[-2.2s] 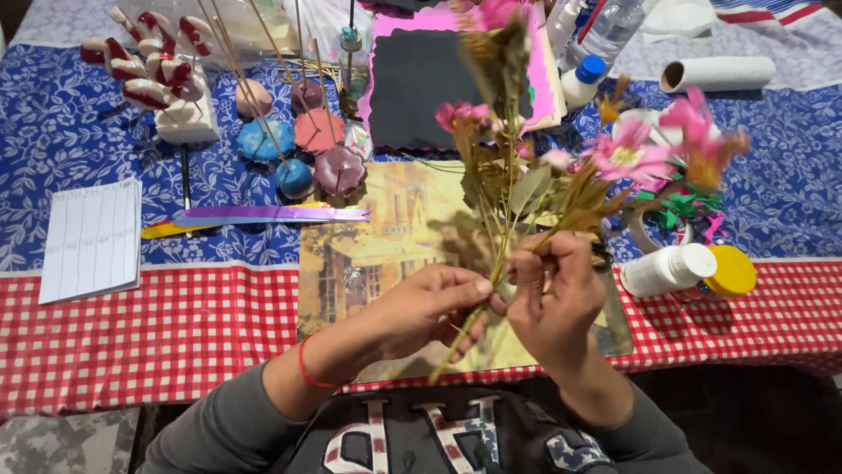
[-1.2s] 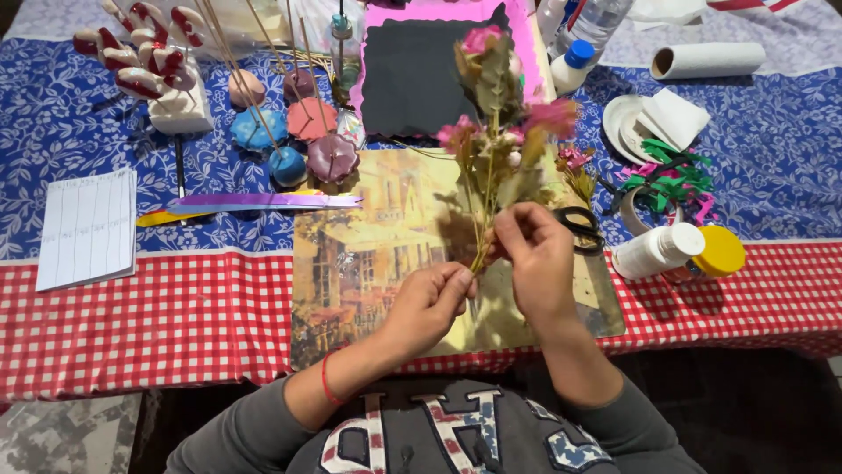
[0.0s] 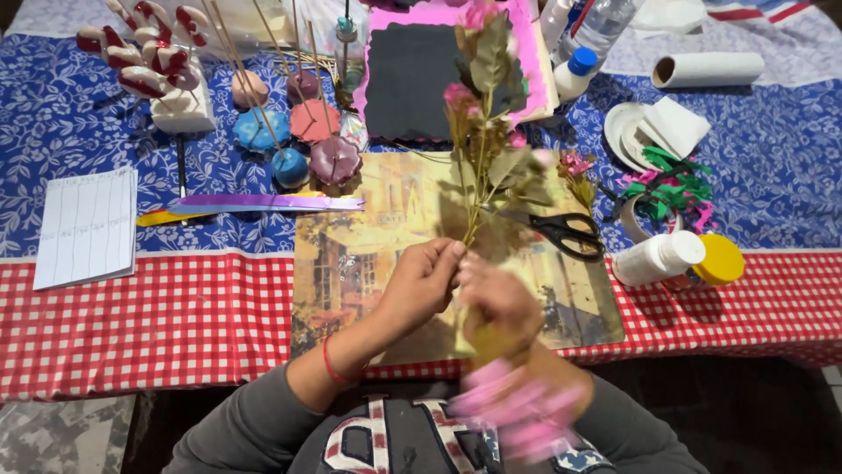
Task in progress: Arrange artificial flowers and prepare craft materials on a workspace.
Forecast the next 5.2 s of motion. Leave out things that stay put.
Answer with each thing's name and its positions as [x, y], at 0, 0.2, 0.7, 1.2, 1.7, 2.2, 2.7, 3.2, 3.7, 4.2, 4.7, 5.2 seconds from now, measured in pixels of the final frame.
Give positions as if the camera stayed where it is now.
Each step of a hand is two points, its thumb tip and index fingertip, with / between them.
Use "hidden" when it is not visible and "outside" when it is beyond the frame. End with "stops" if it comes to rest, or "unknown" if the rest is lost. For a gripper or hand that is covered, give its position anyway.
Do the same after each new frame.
bunch of pink artificial flowers: [487, 184] [484, 193] [493, 181] [496, 154] [493, 177] [497, 181] [485, 162] [486, 140] [496, 143] [525, 167] [495, 133] [531, 164]
left hand: [459, 246]/[469, 269] [456, 245]/[467, 268] [463, 256]/[466, 278] [472, 269]/[478, 280] [463, 258]/[465, 275] [464, 260]/[464, 278] [451, 260]/[453, 279] [453, 241]/[455, 253] [464, 238]/[463, 243] [462, 275]/[455, 274] [442, 238]/[441, 241] [454, 265]/[445, 269]
right hand: [469, 283]/[473, 283] [460, 279]/[466, 283] [486, 272]/[487, 280] [504, 204]/[503, 212] [484, 290]/[488, 299] [476, 280]/[483, 278] [549, 256]/[550, 247] [580, 255]/[568, 228] [470, 322]/[452, 299] [530, 232]/[518, 222] [486, 290]/[480, 270] [539, 227]/[521, 210]

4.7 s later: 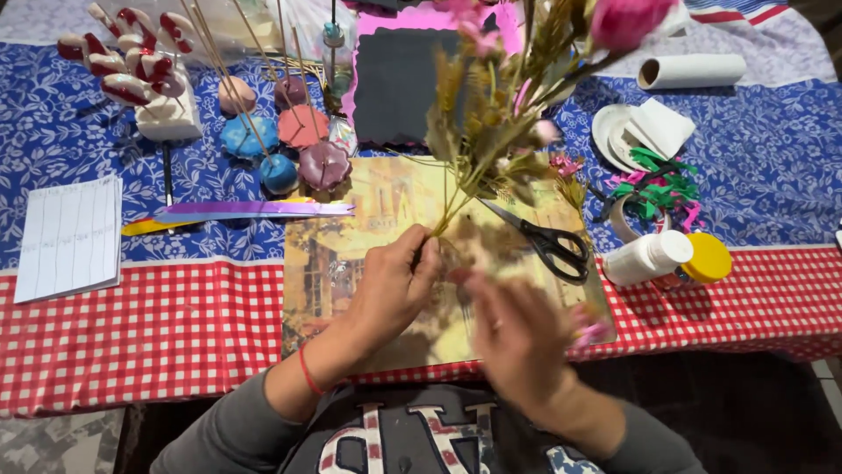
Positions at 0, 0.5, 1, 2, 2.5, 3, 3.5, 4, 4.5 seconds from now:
bunch of pink artificial flowers: [487, 138] [524, 169] [473, 155] [516, 162] [485, 178] [473, 196] [472, 203] [484, 192] [489, 199]
left hand: [435, 245]/[435, 248] [448, 272]/[439, 276] [437, 244]/[435, 246] [445, 274]/[448, 283] [436, 266]/[445, 281] [435, 262]/[436, 287] [438, 267]/[451, 286] [450, 279]/[466, 285] [447, 275]/[449, 295]
right hand: [481, 296]/[475, 276] [532, 232]/[514, 216] [471, 317]/[460, 300] [504, 246]/[490, 232] [482, 256]/[478, 249] [469, 270]/[468, 267] [451, 285]/[460, 273] [474, 235]/[466, 244] [483, 249]/[476, 250]

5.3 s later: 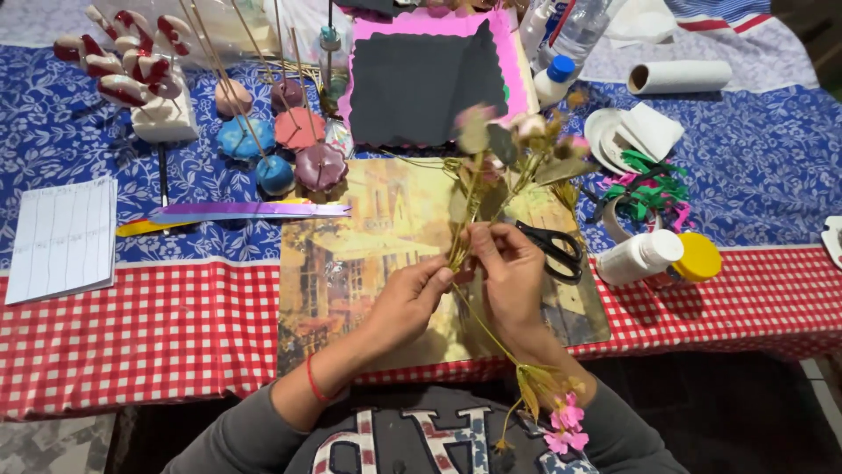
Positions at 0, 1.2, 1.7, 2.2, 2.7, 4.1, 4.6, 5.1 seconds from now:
bunch of pink artificial flowers: [489, 191] [468, 176] [460, 152] [446, 168] [436, 160] [448, 132] [478, 151] [455, 180]
left hand: [449, 272]/[459, 275] [432, 259]/[431, 270] [419, 214]/[407, 221] [398, 240]/[392, 244] [393, 215]/[385, 222] [396, 222]/[393, 220] [423, 252]/[429, 245] [421, 254]/[431, 251]
right hand: [479, 232]/[473, 230] [508, 265]/[501, 259] [461, 295]/[452, 275] [493, 257]/[481, 245] [531, 180]/[516, 175] [493, 184]/[489, 168] [432, 236]/[437, 229] [455, 237]/[452, 231]

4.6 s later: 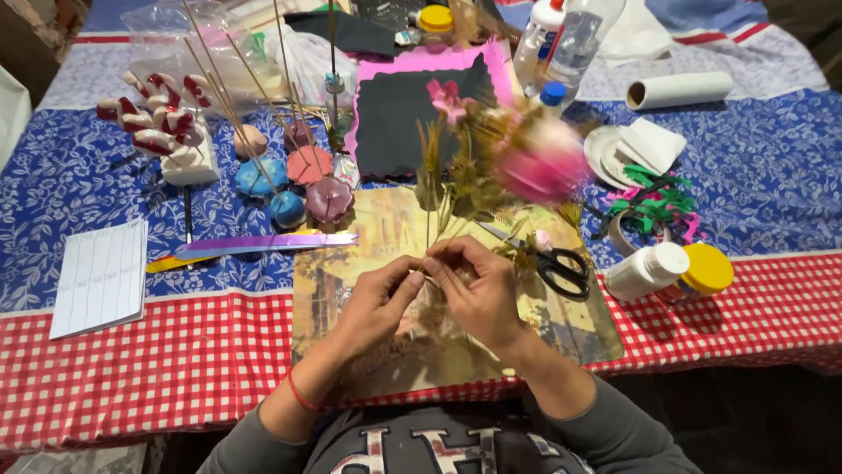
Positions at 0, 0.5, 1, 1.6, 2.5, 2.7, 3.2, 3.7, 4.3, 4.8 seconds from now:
bunch of pink artificial flowers: [467, 178] [450, 206] [442, 205] [468, 201] [461, 229] [468, 212] [469, 208] [449, 226] stops
left hand: [421, 277]/[427, 270] [422, 280]/[432, 276] [419, 275]/[425, 286] [427, 285]/[436, 292] [426, 289]/[434, 297] [427, 287]/[433, 298] [423, 285]/[430, 290] [420, 284]/[423, 296] [419, 287]/[425, 293] [416, 286]/[419, 286]
right hand: [427, 262]/[432, 254] [452, 261]/[448, 255] [427, 296]/[426, 291] [450, 240]/[445, 249] [415, 308]/[410, 301] [449, 245]/[446, 256] [454, 245]/[451, 260] [417, 305]/[414, 302] [403, 303]/[403, 301] [401, 302]/[400, 300]

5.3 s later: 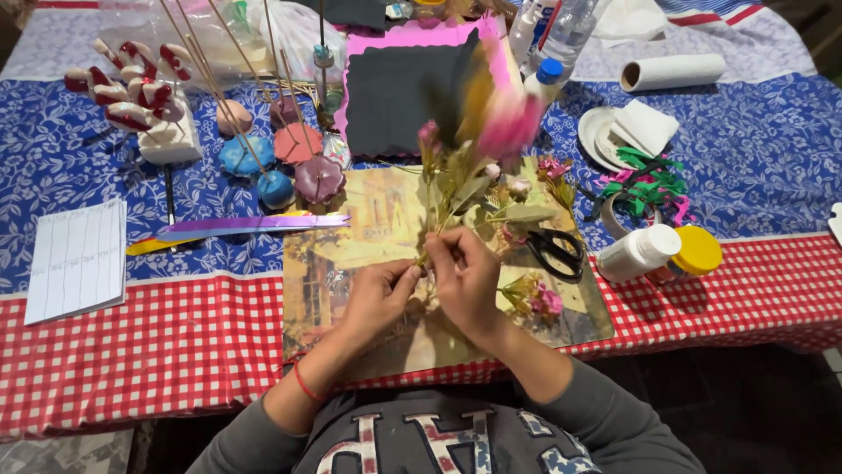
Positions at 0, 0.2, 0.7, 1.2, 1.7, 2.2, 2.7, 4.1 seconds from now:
bunch of pink artificial flowers: [454, 191] [444, 211] [444, 209] [430, 208] [435, 217] [441, 196] [439, 209] [375, 212]
artificial rose sprig with two blooms: hidden hidden hidden hidden hidden hidden [489, 133] [531, 174]
left hand: [416, 271]/[424, 270] [413, 272]/[420, 269] [414, 264]/[424, 267] [372, 298]/[380, 294] [409, 284]/[417, 279] [410, 277]/[418, 279] [407, 275]/[416, 274] [357, 299]/[363, 293]
right hand: [428, 241]/[435, 252] [413, 282]/[415, 275] [409, 297]/[414, 271] [408, 272]/[406, 266] [393, 292]/[384, 280] [424, 241]/[427, 244] [447, 236]/[444, 235] [539, 263]/[542, 256]

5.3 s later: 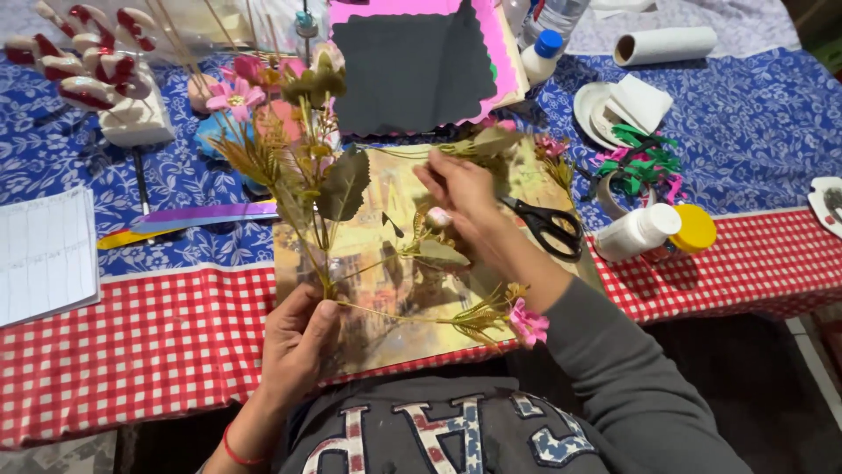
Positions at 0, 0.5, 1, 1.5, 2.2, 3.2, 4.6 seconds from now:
bunch of pink artificial flowers: [322, 198] [327, 173] [380, 158] [397, 167] [429, 188] [439, 186] [429, 195]
artificial rose sprig with two blooms: [489, 145] [492, 174] [471, 178] [471, 178] [471, 178] hidden hidden
black-handled scissors: [539, 221] [539, 221] [539, 221] [539, 221] [539, 221] [539, 221] [512, 329]
left hand: [328, 306]/[329, 320] [340, 288]/[349, 288] [398, 267]/[411, 265] [402, 276]/[413, 281] [405, 279]/[417, 284] [404, 276]/[397, 240] [393, 259]/[393, 254]
right hand: [435, 151]/[430, 159] [506, 191]/[493, 183] [426, 290]/[413, 262] [423, 259]/[422, 245] [433, 253]/[436, 262] [414, 246]/[423, 245] [540, 357]/[520, 316]

